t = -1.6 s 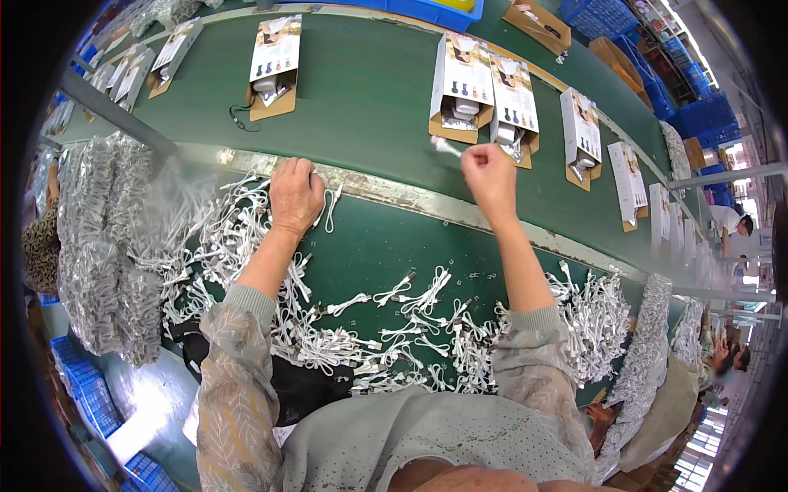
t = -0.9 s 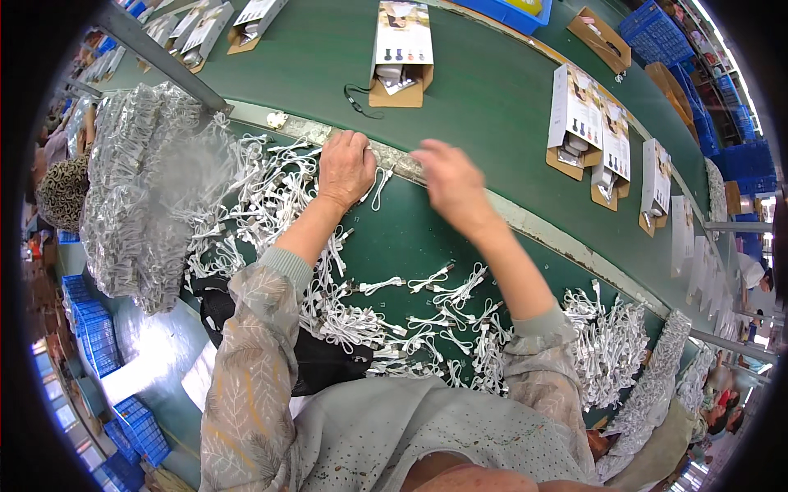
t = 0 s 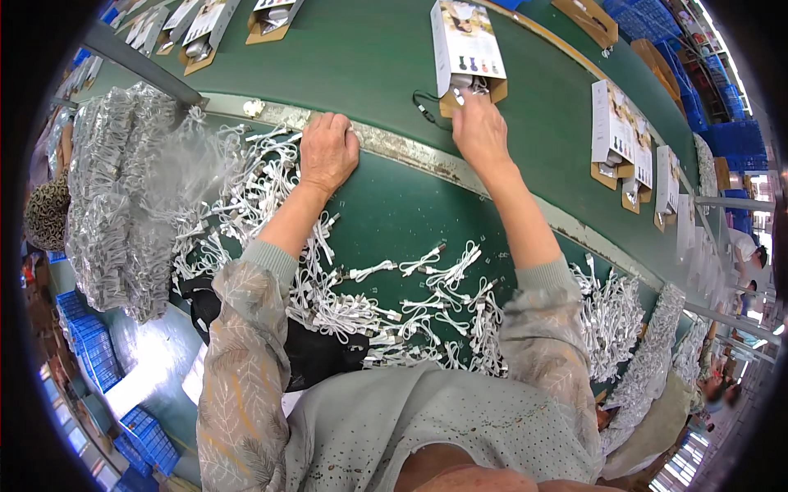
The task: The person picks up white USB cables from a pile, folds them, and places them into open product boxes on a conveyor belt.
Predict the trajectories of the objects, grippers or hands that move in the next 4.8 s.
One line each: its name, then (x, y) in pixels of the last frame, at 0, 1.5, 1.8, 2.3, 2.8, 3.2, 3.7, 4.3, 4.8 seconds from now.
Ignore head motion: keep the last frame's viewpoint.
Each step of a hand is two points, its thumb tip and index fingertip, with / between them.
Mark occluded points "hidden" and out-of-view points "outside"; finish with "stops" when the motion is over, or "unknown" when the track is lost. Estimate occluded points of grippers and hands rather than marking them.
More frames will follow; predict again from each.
white USB cable: hidden (433, 209) (447, 204) (468, 69) hidden hidden hidden hidden hidden
white USB cable: hidden hidden (450, 239) (450, 239) (450, 239) (482, 145) hidden hidden hidden
white USB cable: hidden (409, 205) (409, 205) (409, 205) (409, 205) (409, 205) (409, 205) (461, 68) hidden
white USB cable: hidden (390, 211) (390, 211) (390, 211) (390, 211) (390, 211) (390, 211) (390, 211) (375, 233)
right hand: (457, 116)/(466, 100) (448, 217)/(440, 208) (457, 203)/(455, 198) (476, 74)/(477, 73) (477, 185)/(470, 174) (495, 165)/(496, 166) (434, 188)/(444, 185) (467, 78)/(470, 83) (393, 238)/(399, 222)

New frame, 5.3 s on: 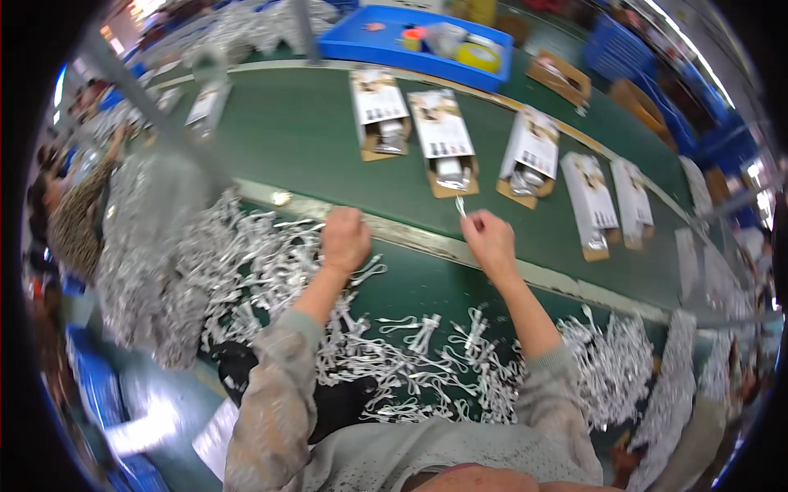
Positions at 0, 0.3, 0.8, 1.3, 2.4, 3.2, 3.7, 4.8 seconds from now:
white USB cable: (462, 209) (503, 180) hidden hidden hidden hidden hidden hidden
white USB cable: (425, 332) (425, 332) (426, 343) (482, 274) (475, 289) (404, 191) hidden hidden
white USB cable: (368, 268) (368, 268) (368, 268) (368, 268) (368, 268) (368, 268) (368, 268) (316, 179)
left hand: (362, 224)/(358, 220) (372, 225)/(369, 222) (368, 224)/(366, 222) (367, 226)/(364, 223) (363, 222)/(359, 221) (372, 225)/(367, 222) (373, 223)/(369, 220) (316, 193)/(312, 202)
right hand: (464, 221)/(469, 228) (501, 185)/(507, 191) (442, 337)/(441, 329) (489, 266)/(489, 267) (538, 229)/(535, 216) (415, 211)/(414, 212) (394, 209)/(399, 210) (339, 282)/(336, 268)

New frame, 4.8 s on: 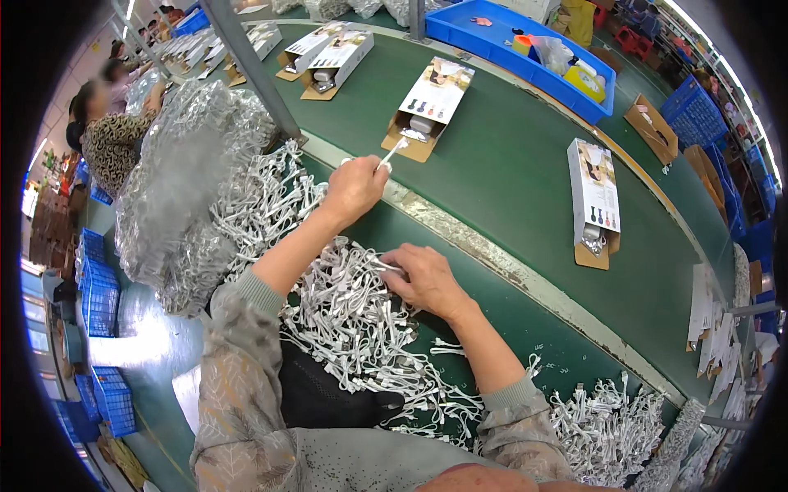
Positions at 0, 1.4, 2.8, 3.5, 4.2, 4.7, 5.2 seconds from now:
white USB cable: hidden hidden (553, 265) (521, 283) hidden hidden hidden
white USB cable: hidden hidden hidden hidden (515, 283) (504, 254) (557, 212)
white USB cable: hidden hidden hidden hidden (529, 267) (522, 237) (518, 257)
left hand: (385, 169)/(378, 178) (444, 463)/(481, 453) (514, 233)/(503, 228) (505, 276)/(509, 269) (549, 215)/(544, 211) (508, 228)/(504, 226) (541, 219)/(554, 211)
right hand: (388, 276)/(389, 259) (511, 370)/(537, 347) (548, 271)/(538, 278) (535, 290)/(537, 287) (515, 275)/(508, 269) (513, 262)/(500, 258) (498, 274)/(487, 275)

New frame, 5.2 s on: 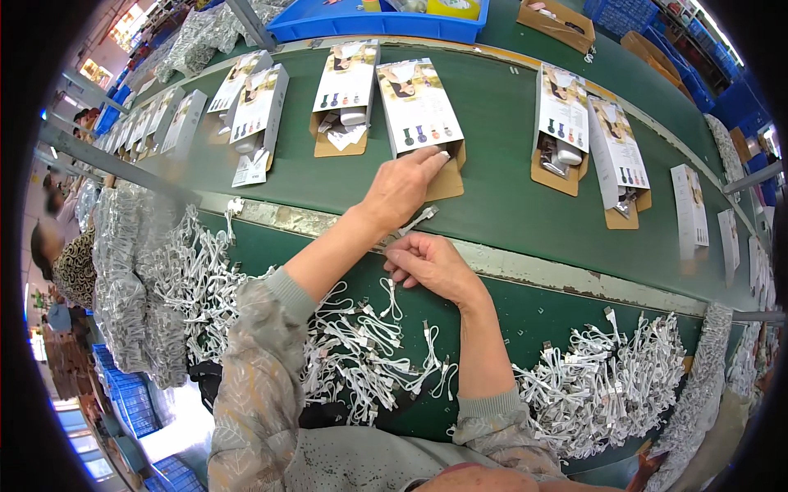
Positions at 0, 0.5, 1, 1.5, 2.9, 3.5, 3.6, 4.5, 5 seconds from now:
white USB cable: (411, 225) (411, 190) hidden hidden hidden hidden hidden hidden hidden
white USB cable: (390, 299) (393, 306) (401, 241) (388, 158) hidden hidden hidden hidden hidden
white USB cable: hidden hidden hidden hidden hidden (424, 241) (424, 241) (355, 150) hidden
left hand: (425, 172)/(437, 156) (399, 204)/(388, 209) (404, 188)/(399, 181) (389, 169)/(376, 166) (427, 355)/(452, 348) (382, 231)/(380, 220) (387, 220)/(384, 211) (356, 172)/(350, 176) (354, 292)/(373, 273)
right hand: (390, 253)/(386, 256) (389, 285)/(386, 275) (418, 224)/(418, 219) (418, 219)/(417, 214) (467, 195)/(458, 196) (463, 200)/(456, 201) (462, 200)/(455, 200) (454, 204)/(447, 202) (448, 204)/(440, 202)

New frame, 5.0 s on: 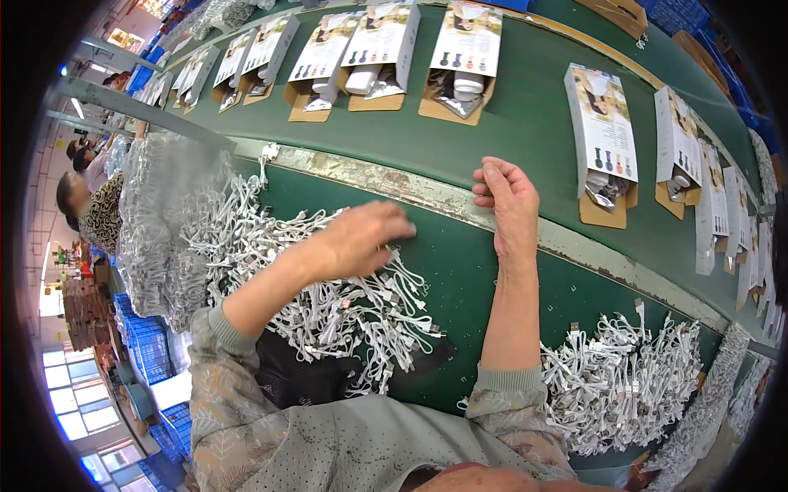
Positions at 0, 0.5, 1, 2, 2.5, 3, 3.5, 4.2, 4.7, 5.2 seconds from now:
white USB cable: hidden hidden hidden (511, 148) (563, 152) hidden hidden hidden hidden hidden
white USB cable: hidden hidden (334, 219) (412, 109) (446, 88) hidden hidden hidden hidden hidden
white USB cable: hidden hidden hidden (455, 186) (455, 186) (453, 151) hidden hidden hidden hidden
white USB cable: hidden hidden hidden hidden hidden hidden hidden (387, 129) (423, 96) hidden
left hand: (384, 246)/(406, 229) (409, 127)/(402, 128) (337, 222)/(335, 203) (409, 123)/(399, 127) (446, 117)/(441, 99) (444, 164)/(435, 163) (454, 217)/(471, 184) (380, 141)/(373, 145) (419, 107)/(414, 105) (355, 261)/(360, 248)
right hand: (490, 165)/(482, 163) (482, 168)/(475, 168) (458, 180)/(455, 171) (510, 162)/(511, 155) (544, 171)/(572, 156) (563, 178)/(583, 166) (554, 172)/(557, 160) (537, 168)/(532, 155) (528, 167)/(522, 157) (524, 165)/(517, 155)

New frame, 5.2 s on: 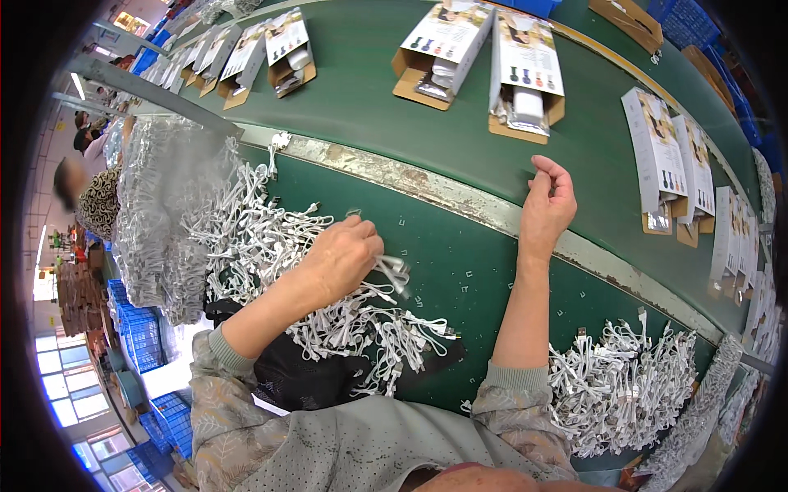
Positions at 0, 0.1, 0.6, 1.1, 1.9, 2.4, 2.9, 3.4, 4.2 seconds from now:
white USB cable: (390, 266) (397, 229) (482, 92) hidden hidden hidden hidden hidden hidden
white USB cable: (393, 279) (410, 242) (450, 184) (455, 182) (458, 89) (499, 107) hidden hidden hidden
white USB cable: hidden hidden hidden hidden hidden hidden (425, 155) (501, 129) hidden
white USB cable: hidden hidden hidden hidden hidden hidden (410, 249) (410, 249) (474, 97)
left hand: (369, 257)/(375, 245) (377, 237)/(374, 230) (479, 106)/(466, 107) (436, 186)/(446, 175) (448, 92)/(441, 91) (424, 349)/(442, 339) (424, 157)/(427, 144) (458, 173)/(489, 158) (476, 111)/(473, 115)
right hand: (545, 171)/(538, 161) (543, 172)/(536, 162) (536, 175)/(527, 165) (534, 173)/(525, 164) (529, 172)/(520, 165) (530, 172)/(520, 164) (530, 173)/(520, 164) (533, 172)/(523, 165) (524, 172)/(514, 166)

